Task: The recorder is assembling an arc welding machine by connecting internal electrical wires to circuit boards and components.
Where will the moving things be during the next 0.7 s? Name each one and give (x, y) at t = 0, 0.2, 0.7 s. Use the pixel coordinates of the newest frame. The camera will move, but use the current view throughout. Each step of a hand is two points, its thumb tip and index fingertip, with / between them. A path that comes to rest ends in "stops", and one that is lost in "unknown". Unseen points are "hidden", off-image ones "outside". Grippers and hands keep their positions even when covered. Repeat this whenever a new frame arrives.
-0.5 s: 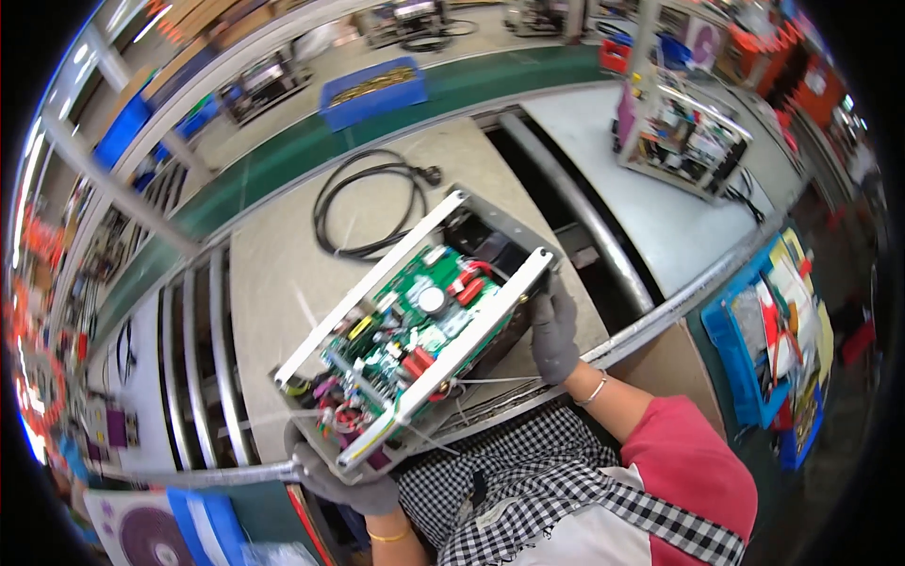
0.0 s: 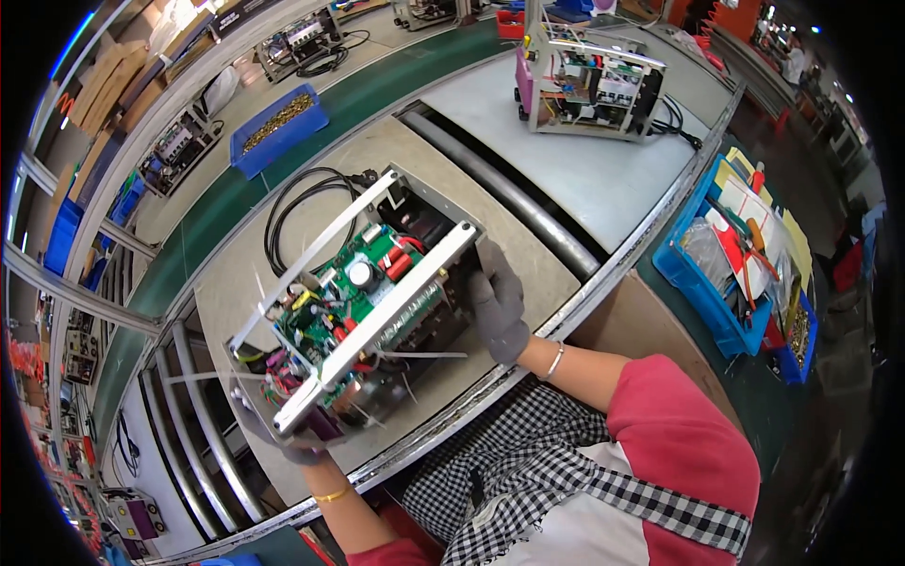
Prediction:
open welding machine chassis with green circuit board: (361, 308) (355, 297) (380, 272)
left hand: (266, 423)/(255, 398) (252, 384)/(241, 357) (294, 392)/(278, 375)
right hand: (476, 273)/(471, 244) (465, 255)/(465, 221) (491, 258)/(492, 229)

